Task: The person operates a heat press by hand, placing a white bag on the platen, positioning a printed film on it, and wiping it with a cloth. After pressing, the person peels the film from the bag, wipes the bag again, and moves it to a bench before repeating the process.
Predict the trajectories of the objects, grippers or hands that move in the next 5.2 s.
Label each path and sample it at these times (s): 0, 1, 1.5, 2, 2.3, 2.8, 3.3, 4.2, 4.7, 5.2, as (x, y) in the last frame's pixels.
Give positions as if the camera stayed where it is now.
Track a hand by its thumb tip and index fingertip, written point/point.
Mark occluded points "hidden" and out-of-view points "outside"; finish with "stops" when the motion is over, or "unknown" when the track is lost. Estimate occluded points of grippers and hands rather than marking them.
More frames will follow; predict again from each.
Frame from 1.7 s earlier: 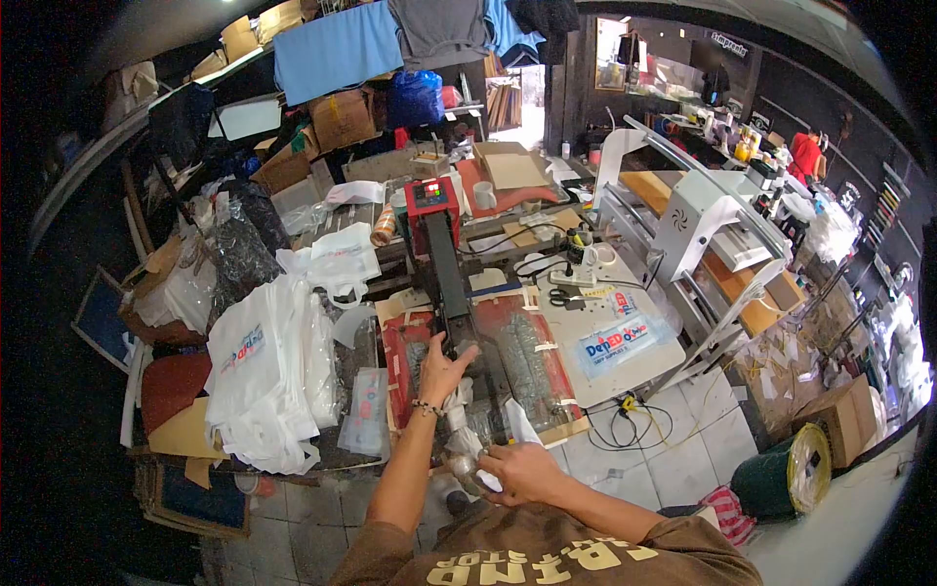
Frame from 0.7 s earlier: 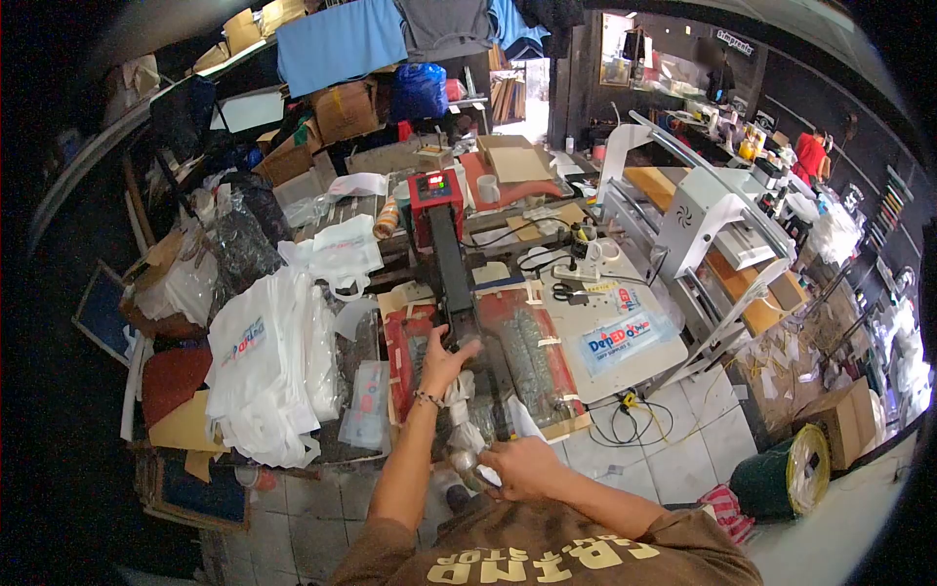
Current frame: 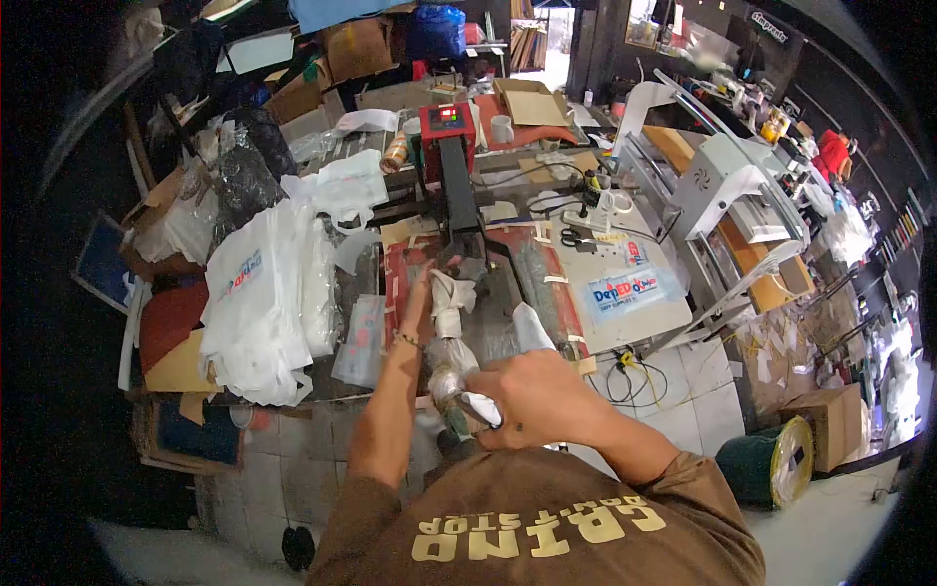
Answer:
heat press upper platen with lever handle: (476, 300) hidden hidden (438, 156) stops
white wiping cloth: (527, 334) hidden hidden (579, 218) (488, 323) (475, 330) (497, 310) (455, 302) (511, 317) (529, 323)

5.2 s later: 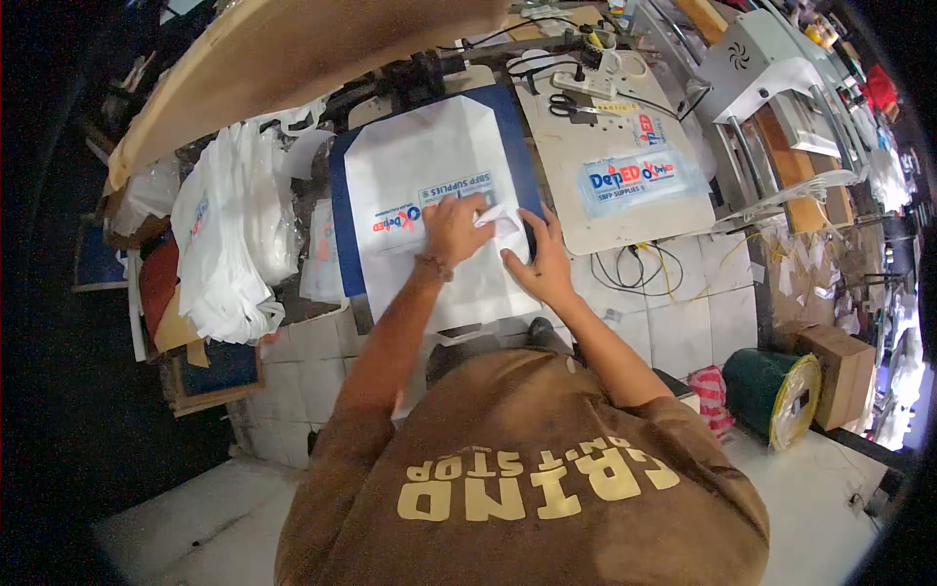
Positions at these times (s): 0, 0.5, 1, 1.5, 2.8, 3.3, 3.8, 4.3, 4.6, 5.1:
white wiping cloth: (498, 223) (447, 214) (446, 209) (469, 212) (427, 191) (409, 217) (378, 221) (382, 220) (373, 222) (389, 234)
left hand: (487, 226)/(479, 212) (456, 224)/(447, 214) (452, 221)/(446, 205) (479, 218)/(478, 208) (437, 189)/(436, 180) (404, 218)/(400, 212) (388, 223)/(385, 217) (388, 221)/(384, 216) (377, 223)/(373, 216) (390, 231)/(387, 226)
right hand: (506, 251)/(524, 208) (507, 250)/(532, 207) (508, 249)/(528, 205) (506, 251)/(517, 210) (505, 250)/(506, 216) stops

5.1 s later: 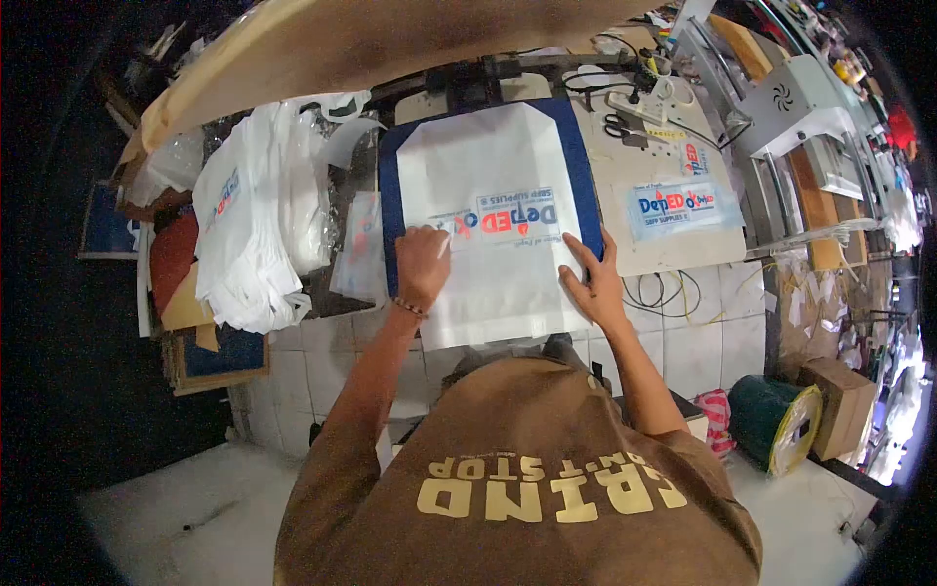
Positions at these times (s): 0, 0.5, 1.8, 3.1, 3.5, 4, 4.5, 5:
white wiping cloth: (442, 237) (498, 199) (588, 295) (578, 318) stops
clear transfer film: (490, 218) (490, 218) (490, 218) (507, 218) (501, 212) (487, 204) (468, 192) (445, 180)
left hand: (444, 234)/(441, 228) (492, 208)/(494, 201) (571, 266)/(570, 260) (524, 202)/(519, 200) (515, 190)/(509, 190) (502, 175)/(497, 174) (482, 161)/(476, 162) (459, 143)/(455, 142)
right hand: (563, 266)/(570, 231) (564, 269)/(570, 234) (583, 287)/(590, 259) (565, 287)/(567, 246) stops

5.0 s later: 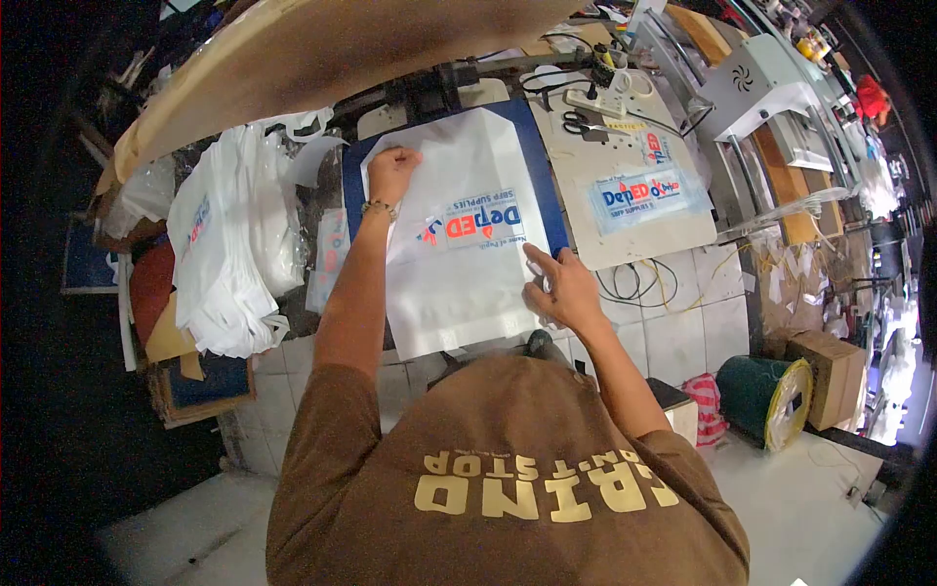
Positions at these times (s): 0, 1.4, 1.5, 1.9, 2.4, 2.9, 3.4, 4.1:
white wiping cloth: (546, 311) (403, 231) (428, 232) (436, 230) (443, 230) (387, 265) (478, 309) (498, 299)
clear transfer film: (408, 190) (455, 224) stops
left hand: (419, 153)/(415, 153) (404, 232)/(402, 218) (427, 237)/(428, 221) (430, 244)/(438, 224) (432, 242)/(440, 225) (394, 251)/(390, 241) (403, 248)/(398, 237) (403, 242)/(403, 239)
right hand: (534, 285)/(530, 244) (442, 244)/(447, 208) (443, 247)/(444, 213) (444, 250)/(447, 209) (443, 250)/(446, 208) (442, 247)/(446, 207) (466, 311)/(462, 282) (482, 300)/(490, 286)

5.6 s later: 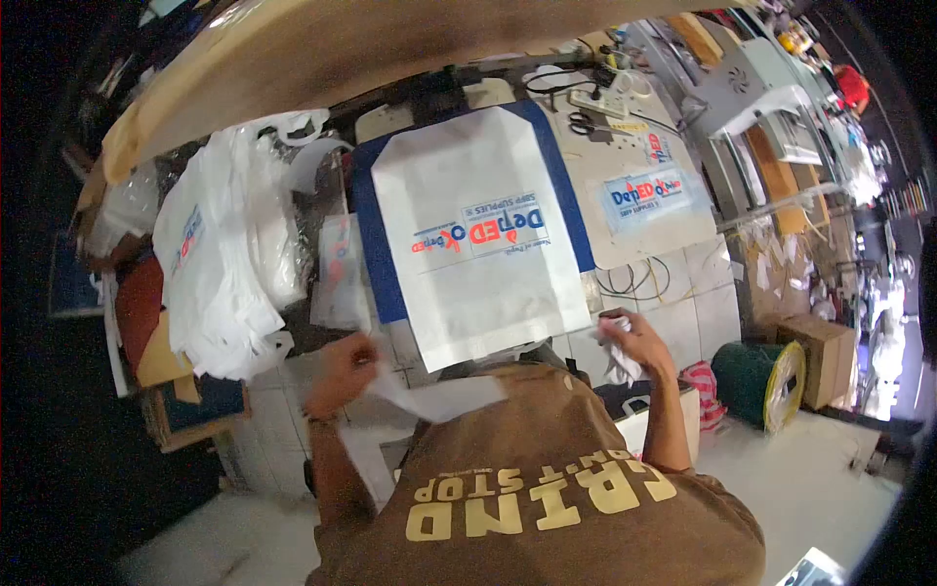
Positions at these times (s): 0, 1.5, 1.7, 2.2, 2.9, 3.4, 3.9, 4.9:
white wiping cloth: (618, 352) (621, 432) (619, 422) (622, 407) (630, 400) (577, 363) (512, 320) (577, 382)
white printed tote bag: (476, 237) (654, 479) (650, 464) (661, 435) stops
white printed tote bag: (205, 256) (205, 256) (205, 256) (205, 256) (205, 256) (200, 261) (205, 263) (492, 247)
left hand: (378, 363)/(375, 358) (564, 428)/(559, 417) (562, 434)/(559, 425) (571, 427)/(566, 417) (495, 394)/(477, 394) (231, 259)/(219, 261) (238, 246)/(242, 243) (488, 256)/(458, 216)
right hand: (599, 320)/(601, 321) (627, 446)/(635, 434) (624, 437)/(631, 424) (627, 423)/(629, 408) (643, 368)/(631, 378) (558, 342)/(559, 334) (480, 276)/(495, 289) (550, 339)/(533, 340)

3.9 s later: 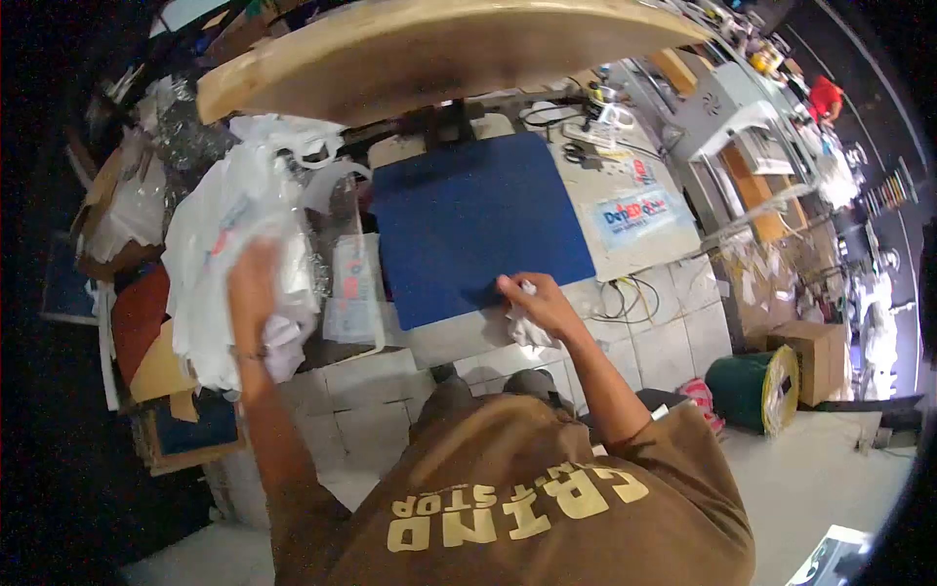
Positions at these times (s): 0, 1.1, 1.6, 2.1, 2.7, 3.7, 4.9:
heat press upper platen with lever handle: (447, 59) (447, 59) (447, 59) (417, 56) (545, 239) (478, 258) (460, 240)
white wiping cloth: (527, 319) (588, 377) (590, 367) (560, 366) (568, 366) (641, 386) hidden
white printed tote bag: (234, 256) (503, 254) (507, 255) (499, 243) hidden hidden hidden
left hand: (270, 242)/(271, 242) (501, 267)/(473, 231) (525, 166)/(546, 111) unknown
right hand: (499, 279)/(510, 294) (563, 336)/(545, 342) (568, 318)/(552, 338) (551, 317)/(551, 343) (558, 338)/(551, 321) (629, 343)/(629, 353) (511, 325)/(531, 345)

